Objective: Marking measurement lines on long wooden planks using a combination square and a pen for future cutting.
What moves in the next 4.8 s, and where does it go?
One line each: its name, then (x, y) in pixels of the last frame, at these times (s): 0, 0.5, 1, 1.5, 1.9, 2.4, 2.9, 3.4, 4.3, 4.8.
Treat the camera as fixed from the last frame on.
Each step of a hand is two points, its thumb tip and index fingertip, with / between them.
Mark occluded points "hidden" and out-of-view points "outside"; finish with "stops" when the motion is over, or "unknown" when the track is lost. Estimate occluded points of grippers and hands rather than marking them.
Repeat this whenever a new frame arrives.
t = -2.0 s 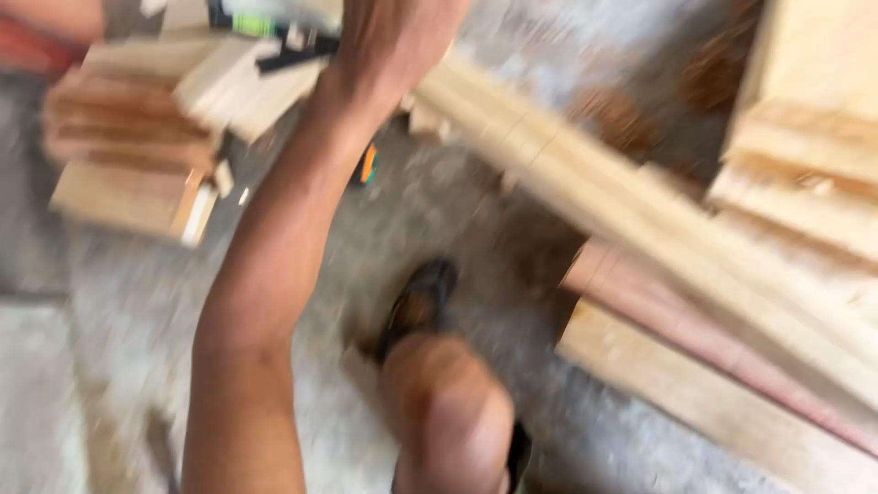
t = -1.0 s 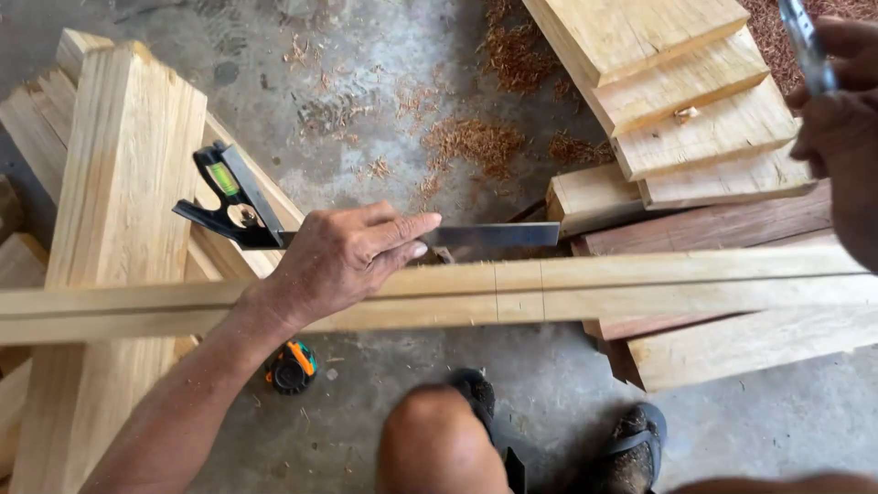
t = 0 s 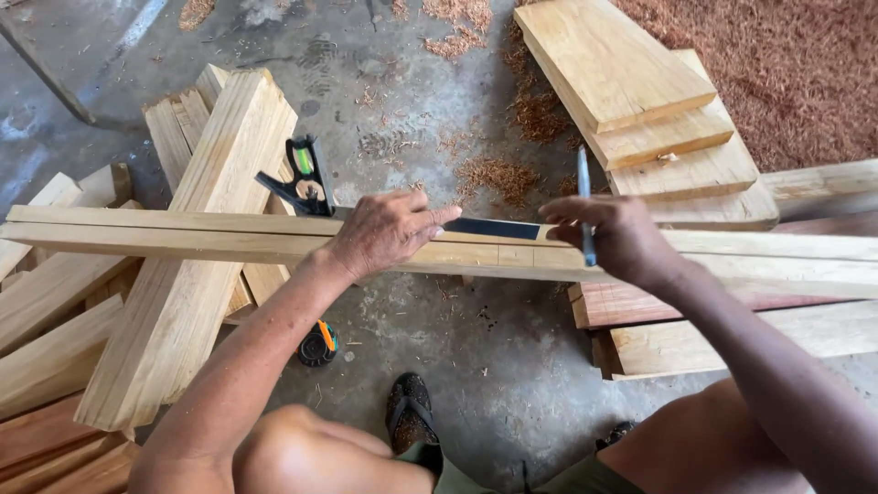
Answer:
combination square with black head and steel blade: (348, 214) (351, 221) (351, 223) stops
light blue pen: (586, 206) (571, 209) stops
right hand: (557, 220)/(548, 205) (537, 232)/(532, 217) (537, 234)/(533, 220) stops

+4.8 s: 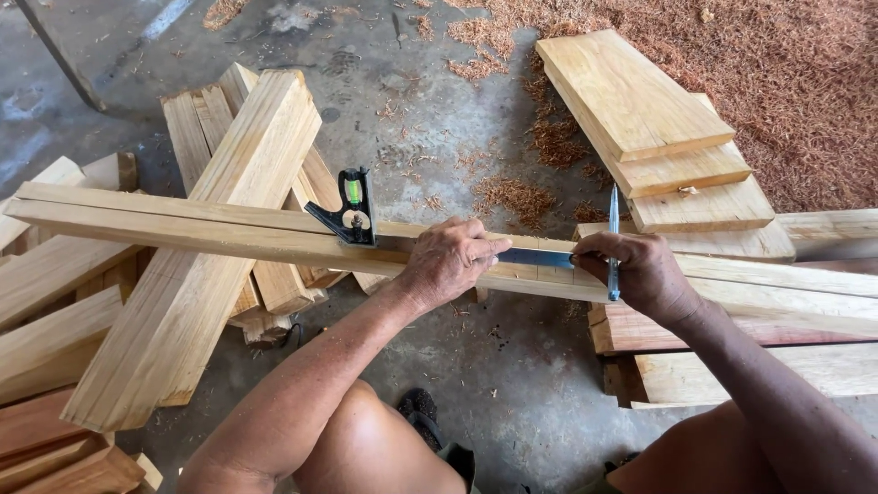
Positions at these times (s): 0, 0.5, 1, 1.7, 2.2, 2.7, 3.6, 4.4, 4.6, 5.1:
light blue pen: (613, 243) (614, 241) (745, 196) (680, 228) (728, 219) (733, 217) (646, 233) (606, 242) stops
right hand: (580, 264)/(578, 253) (583, 263)/(580, 249) (666, 208)/(668, 193) (628, 235)/(636, 219) (665, 221)/(675, 206) (668, 219)/(683, 206) (600, 249)/(603, 229) (570, 264)/(568, 239) stops

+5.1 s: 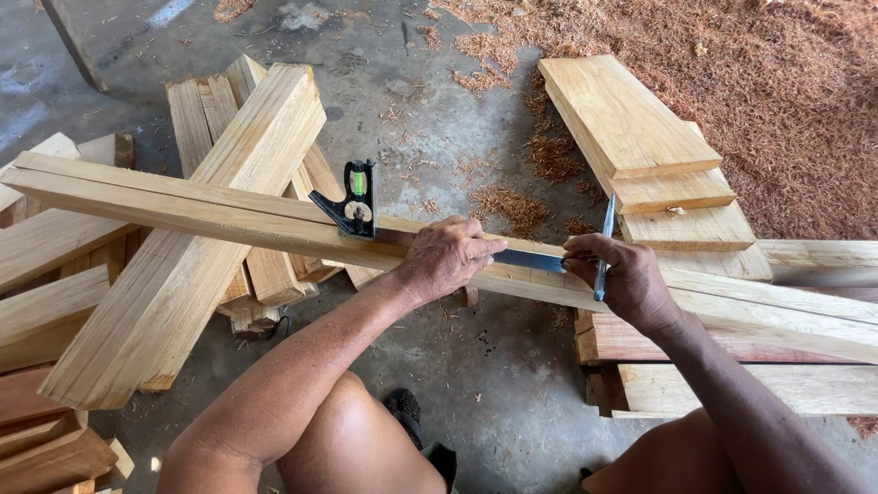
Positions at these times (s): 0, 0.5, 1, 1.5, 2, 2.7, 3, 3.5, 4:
light blue pen: (605, 247) (605, 247) (608, 247) (609, 249) (671, 237) (651, 287) (634, 291) stops
right hand: (570, 266)/(570, 242) (571, 265)/(572, 246) (572, 268)/(575, 256) (573, 269)/(578, 258) (656, 229)/(635, 198) (597, 289)/(600, 276) (587, 293)/(596, 289) stops

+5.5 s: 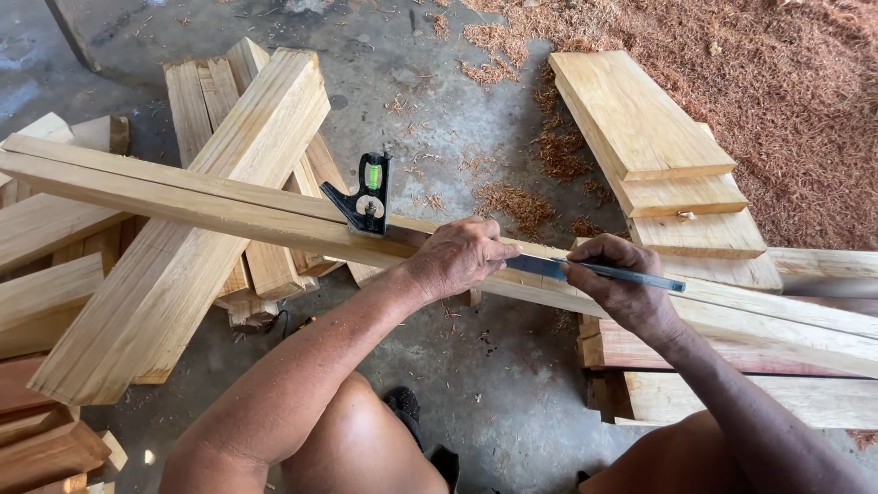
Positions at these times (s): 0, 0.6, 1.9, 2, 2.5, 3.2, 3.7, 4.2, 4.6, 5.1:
combination square with black head and steel blade: (403, 235) (403, 234) (403, 234) (404, 233) (402, 233) (400, 235) (473, 247) (498, 271) (532, 260) (538, 253)
light blue pen: (620, 273) (621, 273) (603, 283) (602, 284) (601, 284) (640, 268) (604, 399) (551, 390) (559, 360) (559, 352)
left hand: (503, 263)/(518, 252) (502, 262)/(517, 252) (504, 261)/(519, 251) (504, 261)/(518, 251) (503, 260)/(518, 250) (504, 259)/(520, 249) (538, 236)/(550, 219) (502, 185)/(500, 184) (518, 261)/(509, 198) (481, 322)/(529, 280)
right hand: (565, 272)/(575, 264) (568, 272)/(577, 264) (557, 284)/(561, 276) (556, 284)/(561, 276) (556, 285)/(559, 277) (587, 268)/(580, 257) (592, 356)/(582, 327) (527, 353)/(504, 335) (533, 332)/(524, 313) (539, 322)/(537, 298)

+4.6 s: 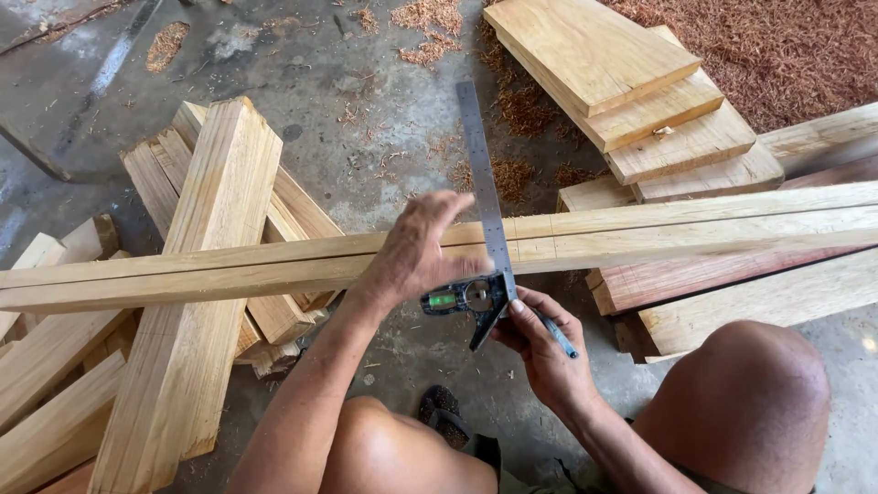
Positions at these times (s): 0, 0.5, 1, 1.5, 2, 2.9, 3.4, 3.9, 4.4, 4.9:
combination square with black head and steel blade: (494, 240) (501, 231) (501, 229) (503, 229) (499, 232) (497, 217) (497, 234) (497, 242) (501, 238) (509, 241)
light blue pen: (551, 329) (550, 321) (553, 316) (556, 312) (592, 246) (561, 214) (571, 229) (574, 290) (650, 261) (578, 277)
left hand: (476, 248)/(454, 187) (466, 315)/(499, 261) (459, 303)/(497, 259) (460, 301)/(498, 259) (458, 302)/(497, 260) (483, 302)/(511, 257) (473, 317)/(514, 281) (463, 318)/(507, 278) (455, 312)/(498, 271) (474, 311)/(512, 264)
right hand: (518, 310)/(505, 293) (522, 298)/(516, 274) (521, 294)/(516, 268) (524, 292)/(519, 267) (564, 237)/(561, 228) (549, 217)/(549, 203) (548, 245)/(546, 224) (560, 303)/(556, 288) (614, 276)/(610, 264) (557, 284)/(535, 284)

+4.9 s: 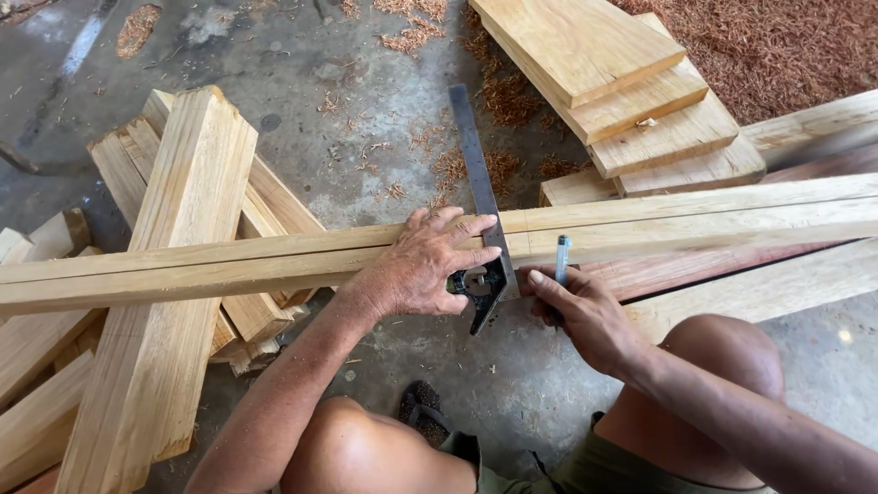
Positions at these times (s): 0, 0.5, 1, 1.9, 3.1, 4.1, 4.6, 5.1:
combination square with black head and steel blade: (491, 233) (498, 227) (527, 238) (515, 225) (512, 226) (512, 227) (482, 237) (410, 199)
light blue pen: (561, 270) (551, 268) (590, 282) (564, 271) (619, 253) (594, 276) (613, 201) (594, 195)
left hand: (455, 305)/(494, 257) (458, 300)/(496, 254) (487, 313)/(488, 203) (475, 295)/(507, 251) (472, 301)/(506, 253) (474, 302)/(507, 254) (467, 261)/(473, 240) (408, 225)/(391, 211)
right hand: (539, 278)/(519, 277) (519, 275)/(507, 272) (556, 288)/(539, 280) (535, 270)/(522, 267) (600, 249)/(576, 264) (567, 305)/(559, 298) (570, 216)/(577, 205) (556, 215)/(564, 207)

